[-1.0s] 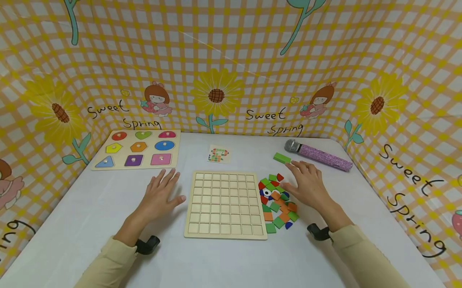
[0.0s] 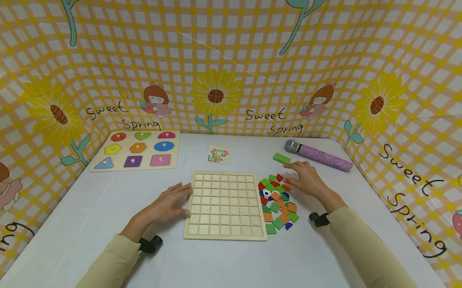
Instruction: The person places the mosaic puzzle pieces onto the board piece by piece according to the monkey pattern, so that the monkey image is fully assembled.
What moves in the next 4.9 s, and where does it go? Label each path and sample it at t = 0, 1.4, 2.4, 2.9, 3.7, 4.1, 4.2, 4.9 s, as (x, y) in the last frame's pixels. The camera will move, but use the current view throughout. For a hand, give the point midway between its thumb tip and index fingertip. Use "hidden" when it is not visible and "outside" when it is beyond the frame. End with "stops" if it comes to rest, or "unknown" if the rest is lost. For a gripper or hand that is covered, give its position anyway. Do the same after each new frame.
red quarter-circle tile: (279, 178) (280, 178) (257, 179) (230, 182) (209, 183) stops
right hand: (294, 172) (292, 176) (270, 178) (244, 182) (224, 183) stops

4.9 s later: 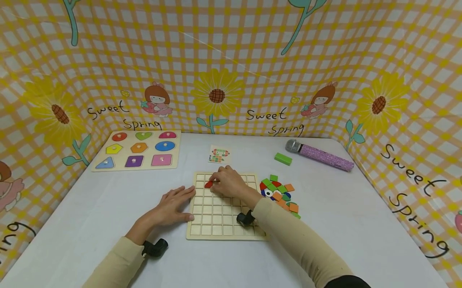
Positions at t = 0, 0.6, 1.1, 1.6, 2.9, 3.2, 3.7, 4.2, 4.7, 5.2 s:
light green square tile: (274, 178) (274, 178) (274, 178) (274, 178) (280, 179) (281, 180) (268, 179) (238, 184) (220, 185) (218, 185)
right hand: (223, 184) (224, 183) (255, 178) (286, 174) (292, 178) (294, 179) (282, 178) (252, 183) (235, 184) (232, 185)

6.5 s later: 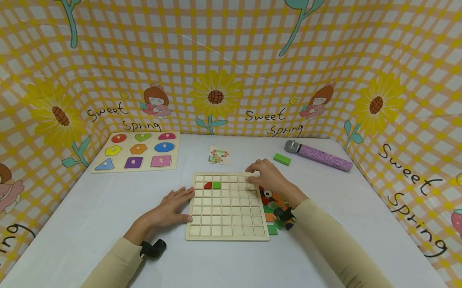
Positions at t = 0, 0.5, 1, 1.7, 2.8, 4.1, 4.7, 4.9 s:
light green square tile: (281, 190) (281, 190) (281, 190) (282, 190) (241, 184) (225, 185) stops
right hand: (258, 176) (290, 182) (298, 187) (294, 189) (256, 183) (240, 186) (252, 177) (260, 175)

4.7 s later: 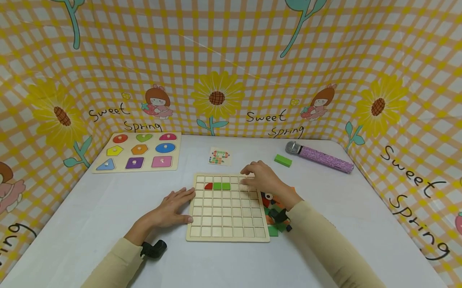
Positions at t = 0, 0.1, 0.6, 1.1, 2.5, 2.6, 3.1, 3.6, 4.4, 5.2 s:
light green square tile: (266, 184) (266, 184) (266, 184) (266, 184) (265, 182) (265, 182) (265, 179) (250, 184) (235, 187) (235, 187)
right hand: (253, 178) (260, 176) (283, 179) (286, 185) (279, 180) (279, 180) (279, 178) (265, 183) (250, 186) (255, 182)

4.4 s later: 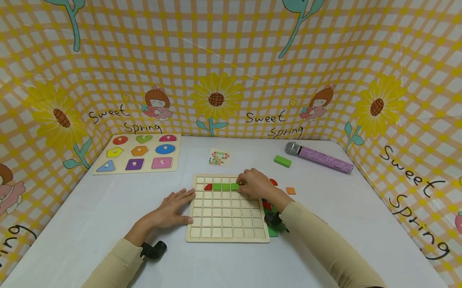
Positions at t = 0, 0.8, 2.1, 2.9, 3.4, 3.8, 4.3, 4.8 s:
red quarter-circle tile: (274, 182) hidden (273, 181) (269, 181) (252, 183) (244, 184) stops
right hand: (250, 186) (255, 183) (282, 182) (279, 182) (262, 184) (254, 185) stops

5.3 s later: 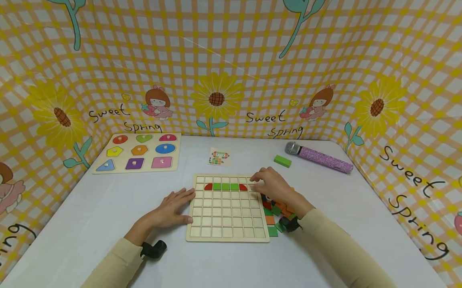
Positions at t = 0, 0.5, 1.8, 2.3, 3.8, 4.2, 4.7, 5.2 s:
small dark blue tile: (264, 198) (264, 198) (264, 198) (263, 198) (262, 195) (242, 194) (215, 192) (203, 191)
right hand: (262, 184) (275, 194) (278, 197) (275, 196) (272, 194) (254, 192) (229, 192) (216, 192)

